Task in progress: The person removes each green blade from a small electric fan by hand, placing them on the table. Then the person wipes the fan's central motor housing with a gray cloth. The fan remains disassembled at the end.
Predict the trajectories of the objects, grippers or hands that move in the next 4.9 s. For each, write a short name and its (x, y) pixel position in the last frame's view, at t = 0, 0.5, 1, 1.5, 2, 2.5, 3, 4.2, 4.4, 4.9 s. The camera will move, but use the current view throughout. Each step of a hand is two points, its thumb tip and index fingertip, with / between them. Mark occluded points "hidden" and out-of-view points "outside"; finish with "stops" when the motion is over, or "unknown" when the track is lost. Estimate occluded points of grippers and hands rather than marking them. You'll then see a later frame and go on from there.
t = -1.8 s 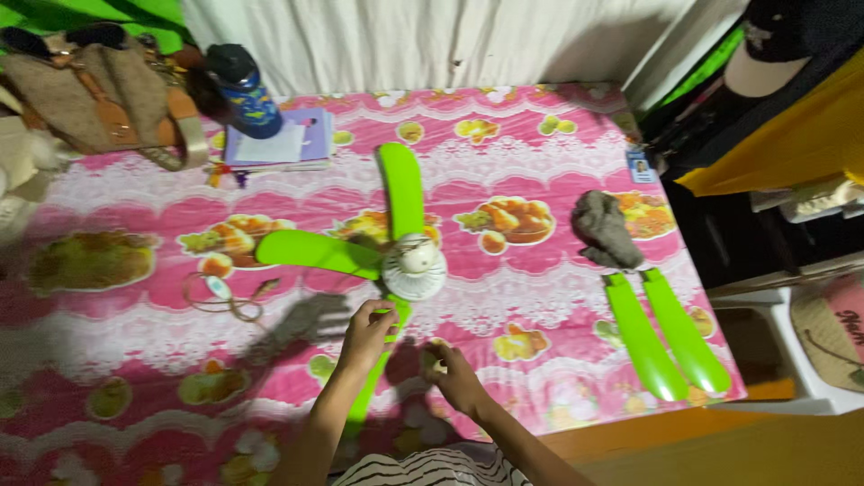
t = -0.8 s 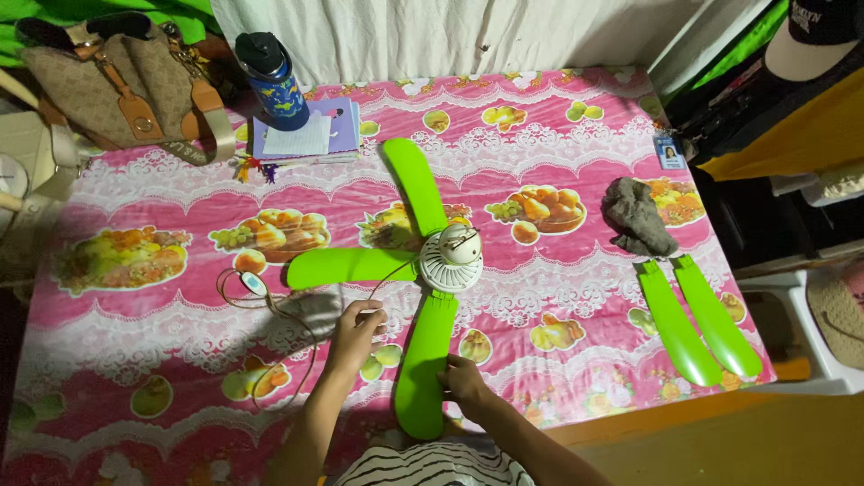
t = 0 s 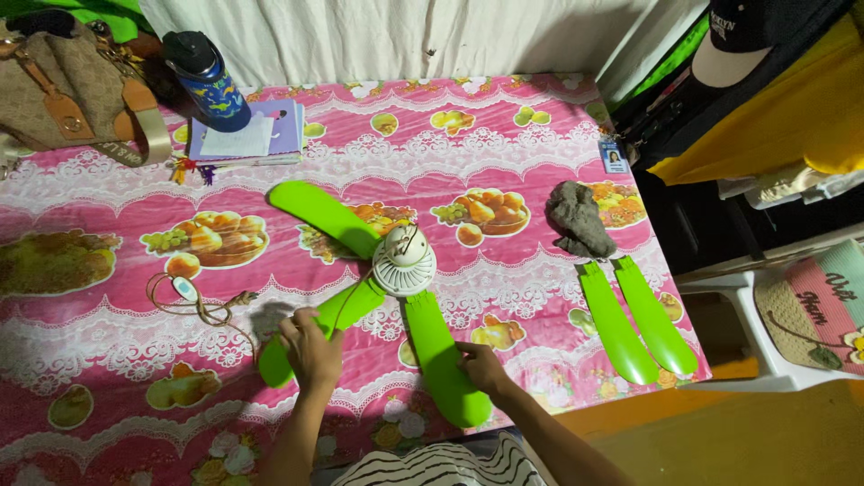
green fan blade: (444, 360) (465, 351) (465, 345) (474, 339) (468, 340) (475, 334) (477, 325) (472, 333) (482, 327) (463, 335)
green fan blade: (324, 324) (340, 353) (341, 357) (353, 367) (357, 366) (344, 353) (345, 345) (336, 355) (343, 352) (321, 362)
green fan blade: (324, 217) (310, 245) (308, 243) (307, 255) (307, 259) (310, 251) (313, 241) (316, 238) (310, 246) (286, 258)
fan power cord with switch: (209, 308) (208, 318) (205, 333) (205, 329) (215, 318) stops
left hand: (339, 334)/(313, 316) (365, 377)/(364, 387) (319, 449)/(313, 448) (230, 313)/(227, 312) (347, 324)/(340, 313) (423, 286)/(397, 253) (427, 286)/(404, 249) (424, 295)/(405, 245) (424, 292)/(404, 245) (404, 299)/(386, 253)
right hand: (459, 364)/(449, 347) (482, 349)/(475, 335) (483, 342)/(477, 328) (493, 333)/(488, 321) (468, 328)/(469, 307) (431, 314)/(442, 282) (432, 312)/(448, 276) (429, 325)/(447, 291) (436, 323)/(448, 281) (415, 333)/(430, 288)

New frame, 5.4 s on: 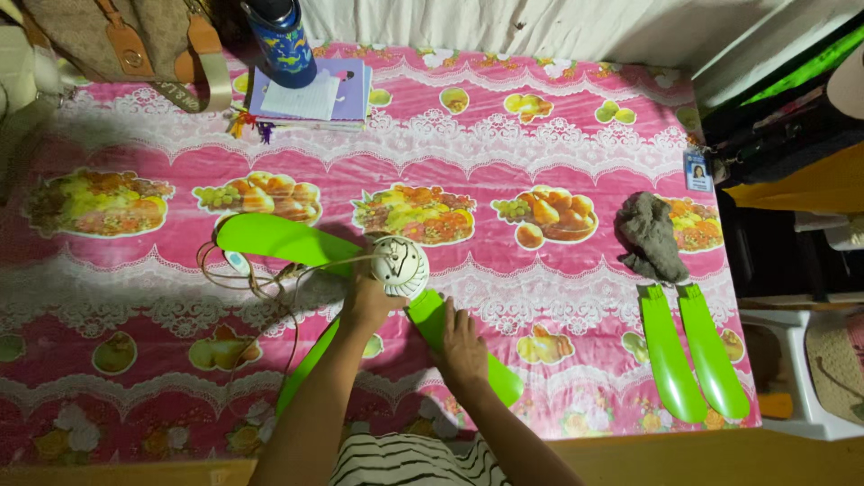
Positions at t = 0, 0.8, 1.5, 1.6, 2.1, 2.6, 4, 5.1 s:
green fan blade: (464, 348) (462, 348) (461, 347) (468, 344) (468, 340) (471, 332) (465, 344) (468, 348)
green fan blade: (312, 362) (313, 360) (310, 369) (315, 371) (322, 362) (338, 346) (368, 339) (329, 350)

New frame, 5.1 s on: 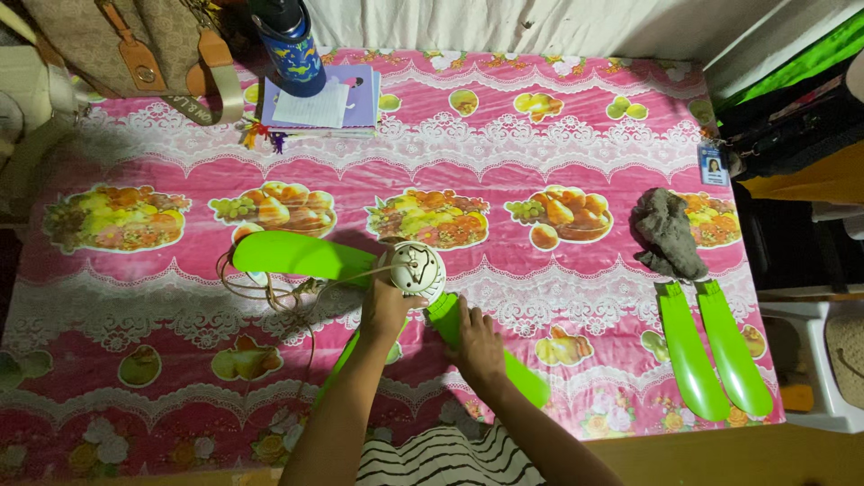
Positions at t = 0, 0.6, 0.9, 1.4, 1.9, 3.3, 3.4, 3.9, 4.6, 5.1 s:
green fan blade: (487, 351) (490, 348) (513, 338) (527, 365) (568, 350) (631, 329) (639, 337) (658, 356) stops
green fan blade: (347, 355) (344, 355) (348, 345) (351, 370) (351, 370) (351, 370) (351, 370) (351, 370) (367, 383) (427, 378)
green fan blade: (302, 257) (302, 253) (303, 251) (308, 249) (308, 249) (308, 249) (308, 249) (308, 249) (310, 260) (313, 305)
left hand: (426, 304)/(404, 251) (425, 302)/(409, 256) (424, 303)/(401, 249) (472, 313)/(440, 294) (564, 317)/(572, 309) (597, 356)/(592, 342) (580, 350)/(575, 337) (423, 326)/(424, 314) (344, 340)/(346, 328) (355, 351)/(322, 311)
right hand: (444, 353)/(463, 293) (451, 352)/(466, 294) (470, 349)/(483, 286) (505, 345)/(551, 310) (570, 363)/(607, 313) (638, 372)/(668, 336) (627, 367)/(657, 334) (469, 346)/(492, 316) (397, 358)/(392, 349) (443, 347)/(438, 333)

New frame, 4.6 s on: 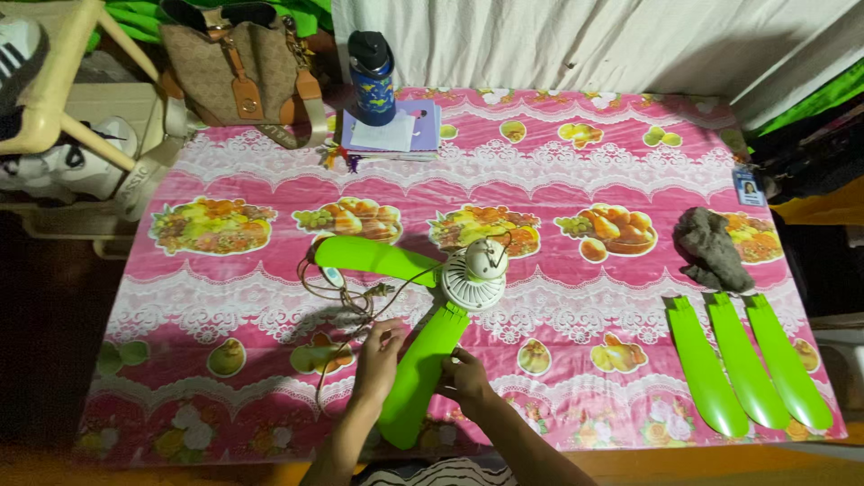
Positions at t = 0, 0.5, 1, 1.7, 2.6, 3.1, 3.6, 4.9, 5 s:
white fan motor housing: (475, 274) (471, 264) (476, 252) (484, 250) (489, 252) stops
green fan blade: (423, 377) (478, 374) (511, 360) (539, 337) (533, 327) (543, 323) (538, 317) (560, 316) (555, 315)
green fan blade: (377, 259) (376, 300) (392, 313) (421, 334) (440, 327) (417, 323) (415, 314) (417, 327) (419, 328)
left hand: (399, 337)/(401, 327) (408, 351)/(376, 314) (400, 367)/(358, 338) (357, 364)/(356, 360) (468, 310)/(462, 295) (498, 273)/(478, 236) (495, 280)/(477, 230) (493, 277)/(480, 238) (492, 278)/(480, 246)
right hand: (446, 359)/(439, 353) (488, 351)/(482, 339) (514, 332)/(504, 325) (543, 319)/(542, 317) (524, 338)/(539, 299) (498, 308)/(522, 283) (499, 314)/(518, 284) (508, 315)/(526, 275) (507, 315)/(526, 279)

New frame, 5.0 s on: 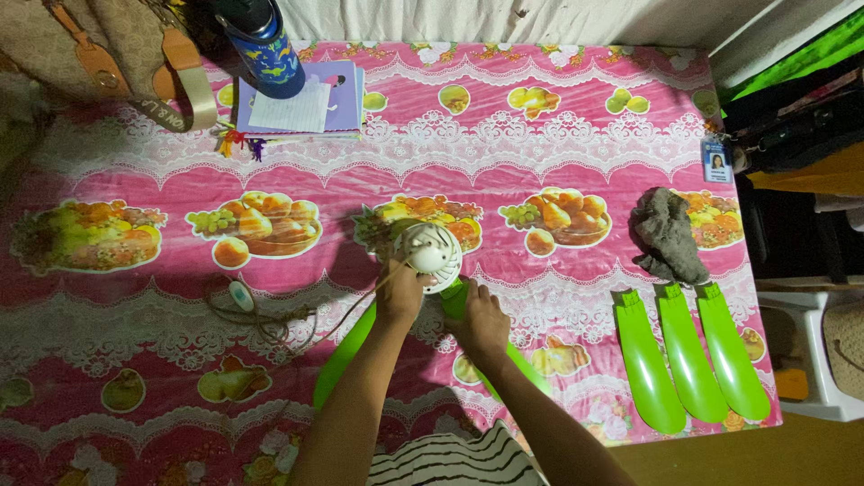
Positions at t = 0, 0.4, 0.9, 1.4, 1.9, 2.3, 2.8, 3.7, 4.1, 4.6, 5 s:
green fan blade: (494, 340) (500, 339) (497, 341) (509, 339) (507, 350) (494, 377) (468, 358) (588, 353) (586, 352) (594, 365) (597, 371)
green fan blade: (343, 354) (339, 356) (347, 356) (356, 359) (357, 352) (367, 360) stops
left hand: (432, 284)/(419, 247) (434, 284)/(410, 241) (436, 282)/(419, 247) (438, 284)/(422, 257) (437, 288)/(416, 256) (456, 312)/(433, 291) (449, 338)/(450, 325) (523, 350)/(513, 332) (531, 353)/(519, 337) (491, 357)/(482, 338) (405, 348)/(404, 333)
right hand: (449, 327)/(471, 283) (450, 327)/(473, 279) (444, 330)/(480, 279) (453, 328)/(480, 276) (470, 329)/(504, 281) (466, 341)/(500, 306) (448, 402)/(495, 341) (579, 400)/(622, 371) (581, 397)/(619, 365) (560, 394)/(594, 360) (423, 360)/(436, 335)

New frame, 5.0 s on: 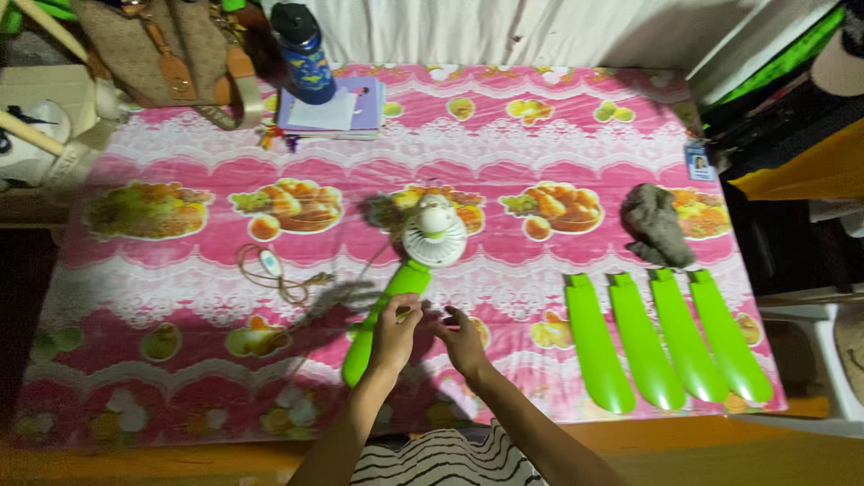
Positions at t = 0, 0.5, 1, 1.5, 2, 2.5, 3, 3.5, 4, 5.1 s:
white fan motor housing: (435, 232) (437, 232) (437, 230) (443, 230) (449, 227) (446, 229) (432, 250) stops
green fan blade: (382, 321) (387, 327) (455, 329) (505, 300) (514, 285) (520, 291) (515, 297) (517, 302) (513, 296) (509, 319)
left hand: (418, 311)/(416, 299) (364, 322)/(378, 296) (390, 294)/(387, 268) (407, 270)/(395, 246) (451, 264)/(423, 226) (447, 270)/(431, 217) (438, 294)/(425, 230) (439, 294)/(425, 232) (436, 292)/(429, 232) (451, 291)/(428, 238)
right hand: (433, 325)/(446, 309) (400, 331)/(397, 323) (476, 329)/(474, 313) (523, 297)/(519, 284) (487, 300)/(497, 255) (484, 307)/(492, 254) (475, 316)/(482, 266) (475, 319)/(491, 274) (476, 317)/(488, 272) (467, 327)/(479, 279)

